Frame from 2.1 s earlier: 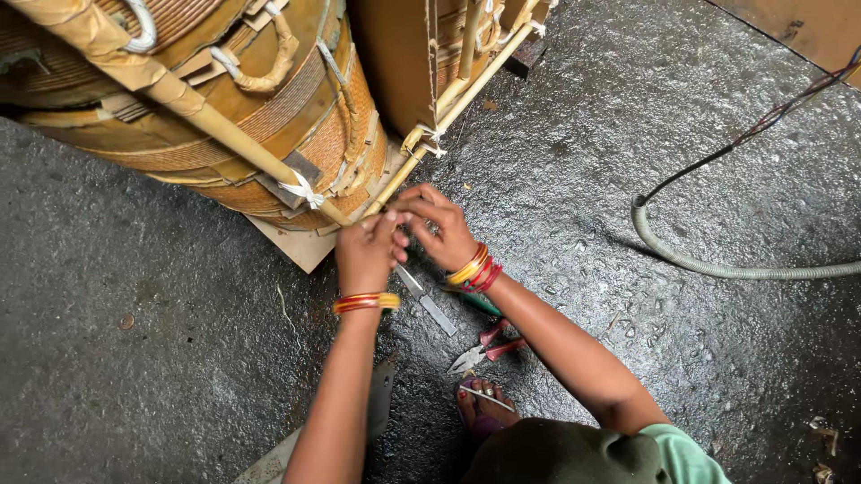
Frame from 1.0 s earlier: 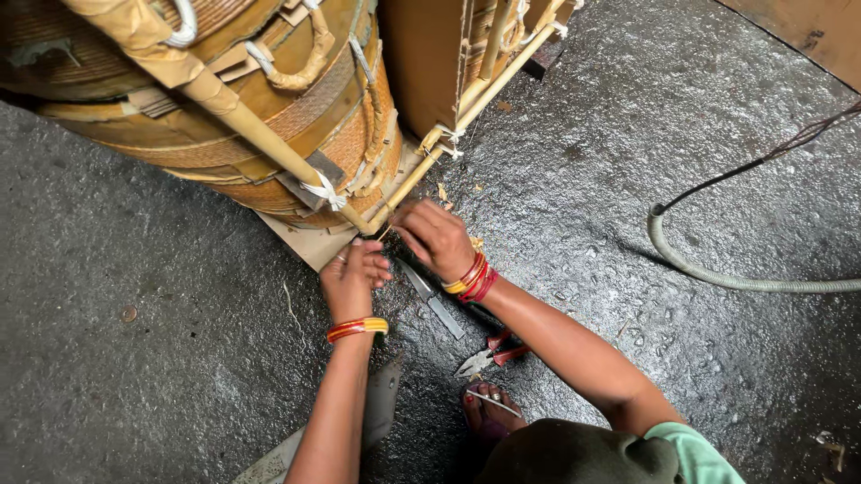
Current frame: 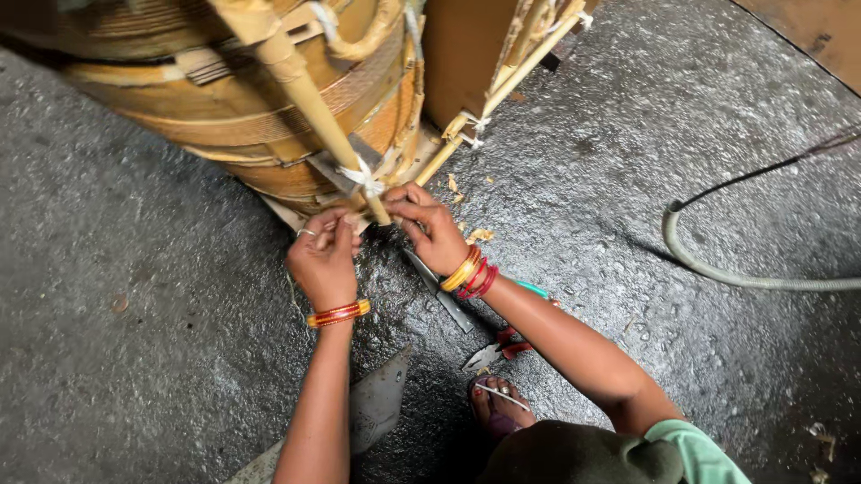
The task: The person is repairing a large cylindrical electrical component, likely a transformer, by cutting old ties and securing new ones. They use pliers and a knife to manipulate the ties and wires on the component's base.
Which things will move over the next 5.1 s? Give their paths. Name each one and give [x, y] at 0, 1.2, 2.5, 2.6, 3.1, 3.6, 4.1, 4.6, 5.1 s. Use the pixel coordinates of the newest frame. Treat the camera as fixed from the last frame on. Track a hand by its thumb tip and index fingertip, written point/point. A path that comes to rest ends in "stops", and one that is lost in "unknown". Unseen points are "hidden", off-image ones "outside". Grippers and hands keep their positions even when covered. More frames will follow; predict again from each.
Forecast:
thin paper-wrapped lead wire: hidden hidden hidden hidden hidden hidden [421, 155] [434, 142] [433, 153]
left hand: [346, 218]/[343, 209] [374, 233]/[370, 219] [361, 228]/[357, 220] [358, 227]/[352, 221] [357, 226]/[356, 223] [356, 232]/[355, 224] [366, 225]/[366, 216] [364, 228]/[361, 217] [361, 230]/[359, 221]
right hand: [405, 219]/[387, 204] [412, 194]/[403, 184] [430, 186]/[429, 159] [425, 181]/[424, 158] [418, 167]/[412, 160] [418, 164]/[414, 163] [418, 157]/[412, 170] [442, 155]/[439, 163] [431, 158]/[423, 162]

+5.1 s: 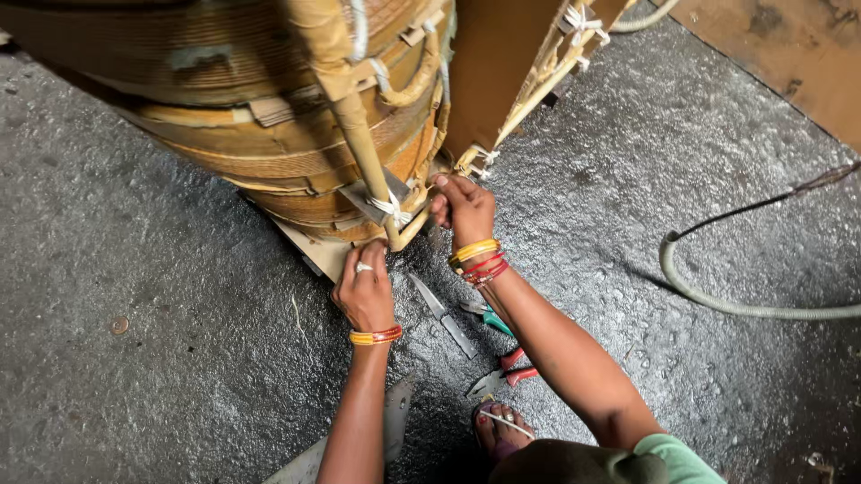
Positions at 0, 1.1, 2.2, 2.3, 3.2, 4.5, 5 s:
thin paper-wrapped lead wire: [445, 171] [448, 162] hidden hidden [430, 172] hidden [453, 197]
left hand: [379, 247]/[377, 238] [313, 256]/[307, 238] [323, 260]/[308, 231] [323, 258]/[310, 230] [335, 253]/[307, 230] [338, 254]/[318, 229] [352, 282]/[322, 248]
right hand: [443, 176]/[436, 180] [460, 175]/[452, 176] [462, 190]/[459, 174] [460, 191]/[458, 171] [460, 184]/[450, 189] [481, 189]/[475, 189] [462, 220]/[457, 219]

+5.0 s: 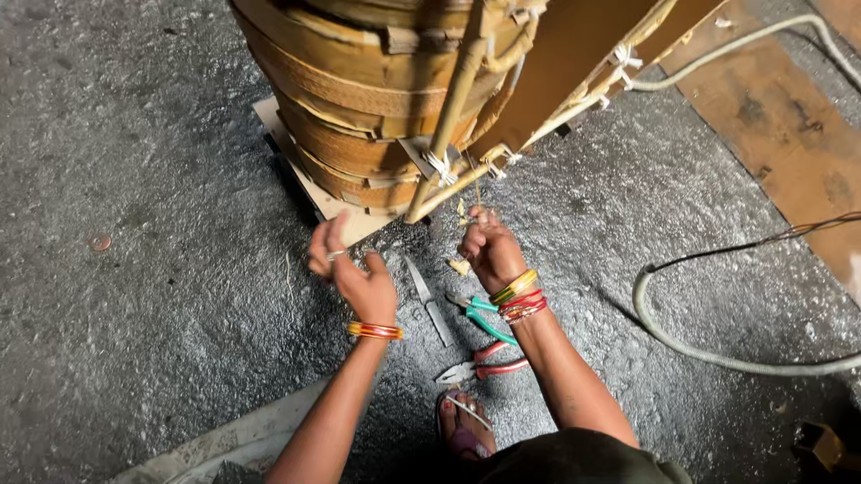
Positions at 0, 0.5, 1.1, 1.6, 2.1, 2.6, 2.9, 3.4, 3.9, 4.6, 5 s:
steel knife: [428, 301] [428, 301] [428, 301] [466, 318] [528, 220] [503, 184] [486, 184] [483, 212] [482, 220] [481, 231] [471, 259]
thin paper-wrapped lead wire: [478, 198] [470, 235] [465, 208] [475, 207] [472, 201] [468, 200] [469, 201] [467, 199] [457, 208] [467, 223] [465, 221]
left hand: [373, 256]/[354, 216] [471, 243]/[467, 219] [468, 245]/[469, 217] [476, 246]/[476, 216] [478, 245]/[476, 216] [474, 244]/[476, 217] [474, 243]/[478, 218] [476, 246]/[480, 220] [472, 243]/[486, 245] [467, 255]/[481, 265] [467, 260]/[480, 273]
right hand: [480, 221]/[477, 218] [473, 289]/[465, 294] [471, 337]/[471, 324] [461, 331]/[464, 316] [523, 230]/[531, 221] [502, 195]/[500, 186] [500, 190]/[495, 188] [507, 212]/[493, 203] [502, 215]/[496, 209] [497, 251]/[489, 242] [501, 252]/[490, 244]

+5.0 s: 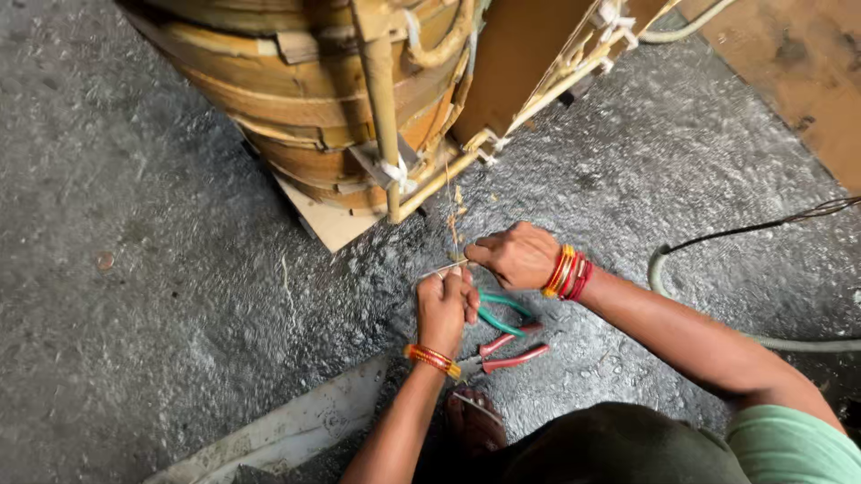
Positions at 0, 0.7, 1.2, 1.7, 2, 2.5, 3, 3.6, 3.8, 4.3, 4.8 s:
steel knife: [461, 263] [501, 352] [485, 350] [498, 357] stops
green-handled cutting pliers: [499, 309] [499, 309] [470, 304] [469, 297] [467, 286] [494, 301] [510, 309] stops
short white insulating sleeve: [478, 407] [478, 407] [478, 407] [478, 407] [478, 407] [478, 407] [484, 358] [492, 286] [494, 292] [485, 279] [476, 232]
thin paper-wrapped lead wire: [452, 225] [456, 243] [437, 227] [443, 233] [445, 251] hidden hidden [459, 193] stops
left hand: [455, 266]/[470, 279] [445, 239]/[468, 248] [438, 264]/[448, 278] [441, 266]/[452, 285] [445, 264]/[457, 282] [463, 297]/[465, 317] [434, 263]/[442, 266] [475, 241]/[476, 230] [474, 240]/[475, 228] [472, 237]/[475, 229] [464, 208]/[472, 206]
right hand: [493, 255]/[481, 247] [500, 350]/[509, 338] [481, 326]/[488, 298] [463, 297]/[450, 303] [459, 294]/[451, 298] [477, 311]/[480, 314] [469, 414]/[463, 400] [491, 270]/[484, 260] [491, 272]/[483, 260] [488, 259]/[488, 243] [474, 215]/[478, 210]

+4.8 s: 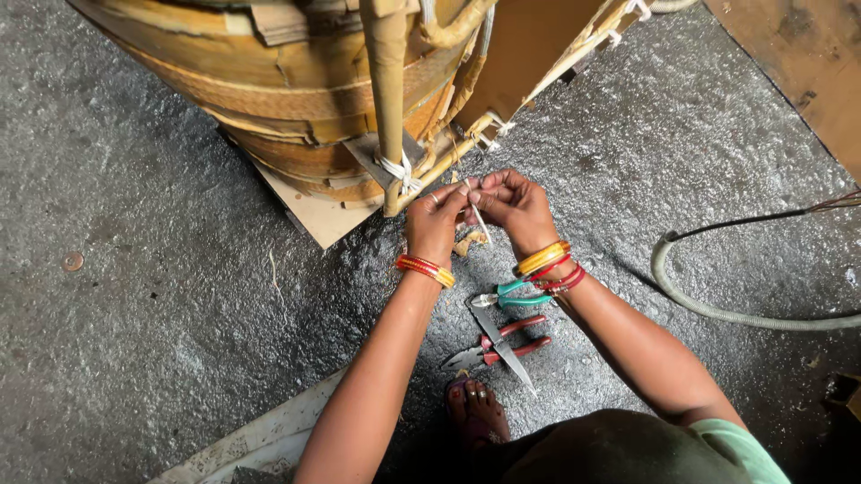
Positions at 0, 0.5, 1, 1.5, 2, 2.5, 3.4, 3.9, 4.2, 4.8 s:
short white insulating sleeve: [478, 214] [484, 174] [479, 168] [477, 174] [476, 161] [471, 152] [465, 146] hidden hidden hidden
thin paper-wrapped lead wire: [455, 169] [470, 145] [496, 197] [488, 194] [498, 204] [502, 202] [482, 193] hidden hidden hidden
left hand: [464, 187]/[473, 185] [462, 145]/[472, 144] [463, 147]/[474, 144] [465, 140]/[469, 147] [477, 155]/[480, 152] [472, 163]/[487, 161] [460, 146]/[465, 147] [439, 150]/[442, 150] [432, 153]/[435, 155] [426, 148]/[424, 140]
right hand: [476, 196]/[481, 191] [502, 194]/[497, 200] [498, 183]/[488, 195] [493, 194]/[493, 205] [495, 183]/[489, 199] [494, 178]/[488, 198] [500, 184]/[495, 191] [468, 188]/[472, 194] [461, 179]/[468, 174] [457, 161]/[467, 160]

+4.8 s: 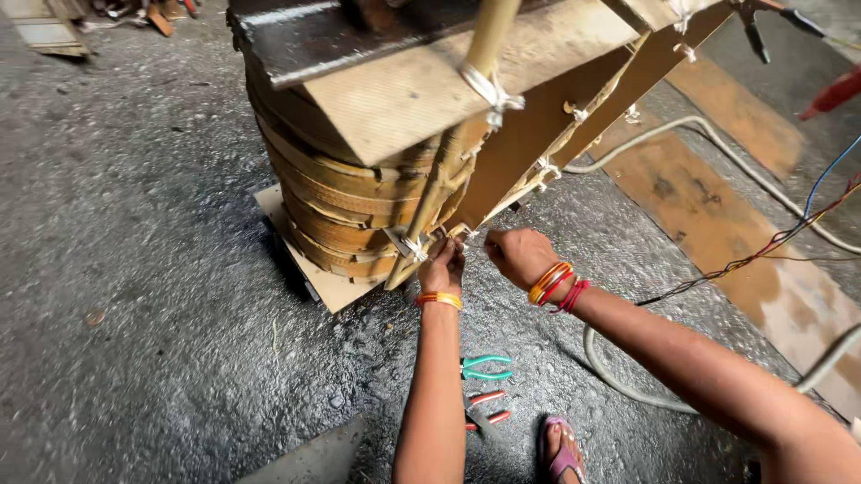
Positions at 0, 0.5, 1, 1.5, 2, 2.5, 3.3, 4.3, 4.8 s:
thin paper-wrapped lead wire: hidden hidden [491, 225] [482, 229] [492, 221] [481, 223] [467, 222] [482, 218] [466, 217]
left hand: [450, 242]/[447, 236] [452, 245]/[462, 237] [491, 238]/[493, 235] [480, 234]/[486, 239] [493, 236]/[490, 240] [483, 240]/[490, 241] [466, 237]/[472, 241] [486, 238]/[476, 238] [466, 234]/[472, 236]
right hand: [488, 248]/[494, 248] [499, 255]/[506, 252] [532, 235]/[540, 233] [520, 198]/[512, 197] [522, 195]/[514, 197] [522, 195]/[515, 198] [520, 195]/[513, 198] [520, 192]/[510, 189] [519, 192]/[510, 191]

